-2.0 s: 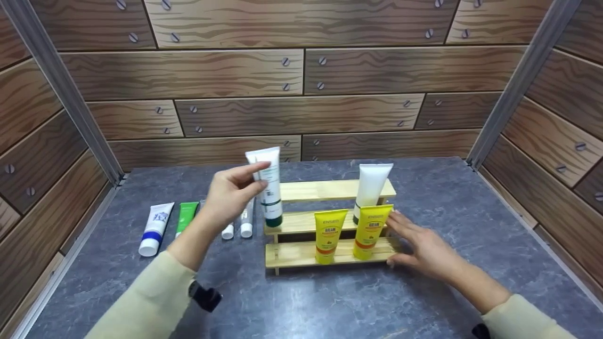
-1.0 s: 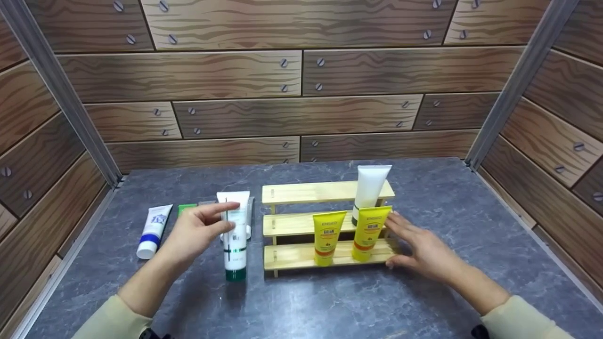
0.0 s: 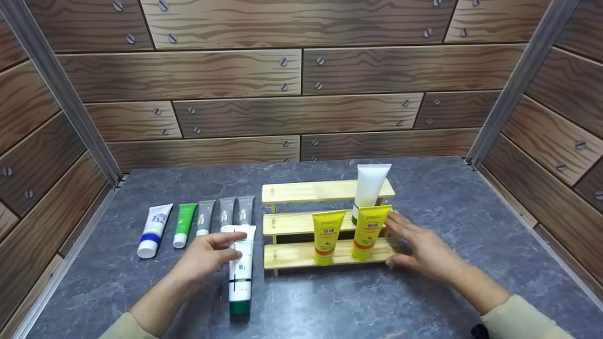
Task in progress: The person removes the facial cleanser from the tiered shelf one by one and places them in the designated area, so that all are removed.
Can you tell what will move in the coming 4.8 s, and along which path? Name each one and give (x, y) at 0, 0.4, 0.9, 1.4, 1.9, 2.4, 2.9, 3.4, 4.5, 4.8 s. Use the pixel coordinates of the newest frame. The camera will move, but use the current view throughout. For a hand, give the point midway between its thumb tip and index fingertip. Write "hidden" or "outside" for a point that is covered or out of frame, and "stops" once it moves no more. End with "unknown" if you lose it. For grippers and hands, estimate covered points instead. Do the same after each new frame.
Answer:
white tube with green cap: (239, 269) (242, 274) (244, 276) (245, 277) (246, 276) (245, 277) (242, 278) (246, 278) (241, 291) (241, 291)
left hand: (254, 247) (257, 251) (260, 253) (261, 255) (264, 255) (265, 254) (260, 256) (261, 256) (249, 239) (260, 215)

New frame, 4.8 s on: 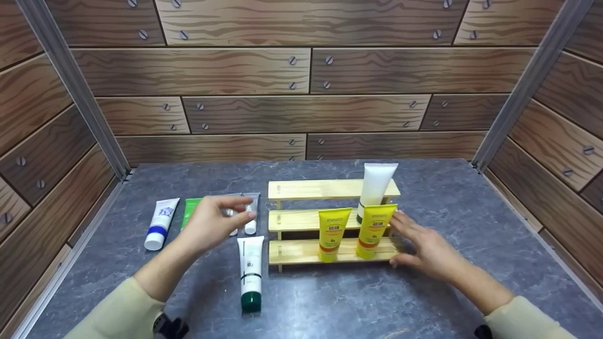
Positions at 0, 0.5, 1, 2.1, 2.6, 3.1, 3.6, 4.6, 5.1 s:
white tube with green cap: (373, 192) (373, 192) (373, 192) (374, 192) (366, 186) (349, 182) (326, 175) (254, 184) (225, 207)
left hand: (266, 211) (320, 182) (376, 186) (391, 189) (378, 180) (361, 174) (339, 170) (263, 176) (236, 196)

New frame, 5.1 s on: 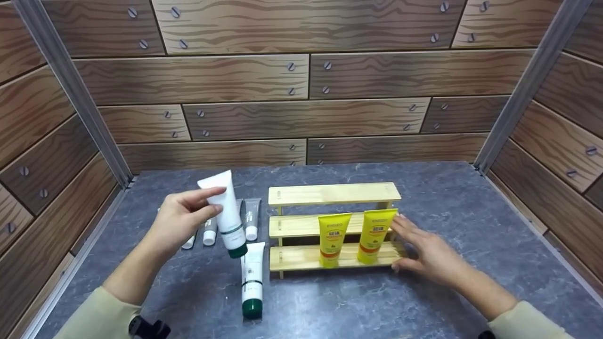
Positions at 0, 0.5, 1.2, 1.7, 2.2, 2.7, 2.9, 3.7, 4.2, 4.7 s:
white tube with green cap: (225, 214) (216, 235) (215, 271) (218, 278) stops
left hand: (236, 203) (223, 219) (227, 249) (233, 258) (238, 260) (238, 258) (235, 261) (238, 260) (237, 259) (230, 261)

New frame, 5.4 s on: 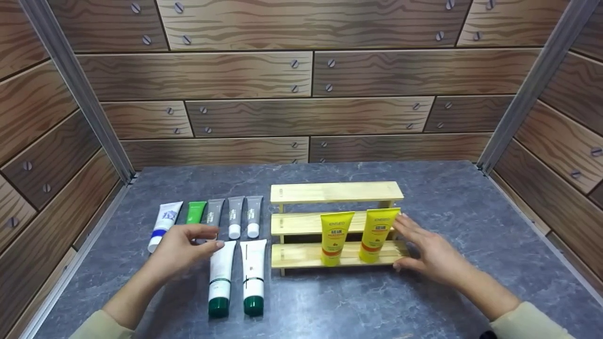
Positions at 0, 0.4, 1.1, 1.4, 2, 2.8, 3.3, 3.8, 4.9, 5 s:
yellow cleanser tube: (334, 238) (334, 238) (334, 238) (334, 238) (334, 239) (328, 241) (301, 234) (272, 226) (219, 239) (217, 241)
left hand: (235, 240) (268, 236) (329, 240) (340, 243) (349, 249) (340, 239) (311, 226) (283, 218) (232, 228) (230, 230)

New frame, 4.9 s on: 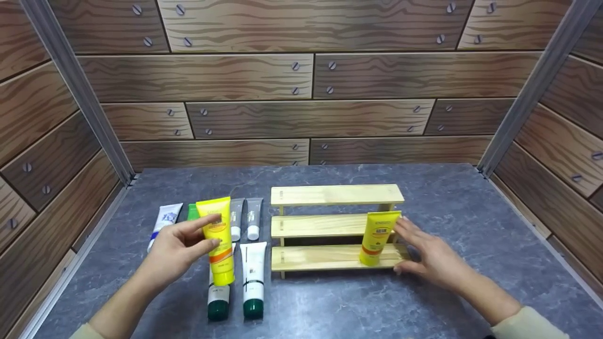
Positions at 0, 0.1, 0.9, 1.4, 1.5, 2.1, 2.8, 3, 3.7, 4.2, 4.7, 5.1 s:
yellow cleanser tube: (219, 241) (217, 243) (190, 270) (187, 279) (186, 279) (184, 280) (183, 280) (183, 280) (176, 282) stops
left hand: (232, 230) (230, 233) (210, 255) (209, 266) (208, 265) (207, 266) (206, 266) (204, 266) (197, 266) (194, 260) (234, 233) (294, 230)

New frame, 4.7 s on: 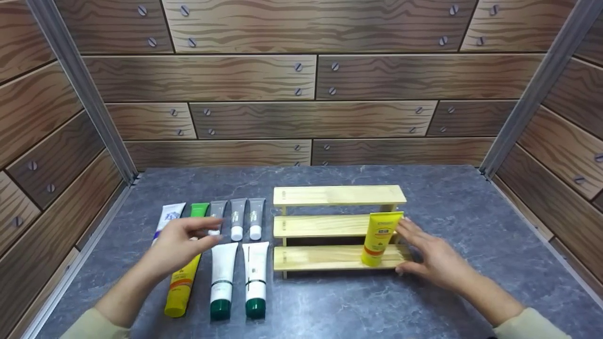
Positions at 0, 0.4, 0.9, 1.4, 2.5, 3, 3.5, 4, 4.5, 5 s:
yellow cleanser tube: (379, 239) (379, 239) (379, 239) (379, 240) (376, 253) (355, 254) (315, 244) (261, 223) (222, 230) (188, 240)
left hand: (236, 232) (297, 230) (367, 240) (392, 244) (391, 248) (370, 245) (329, 232) (273, 211) (236, 215) (203, 223)

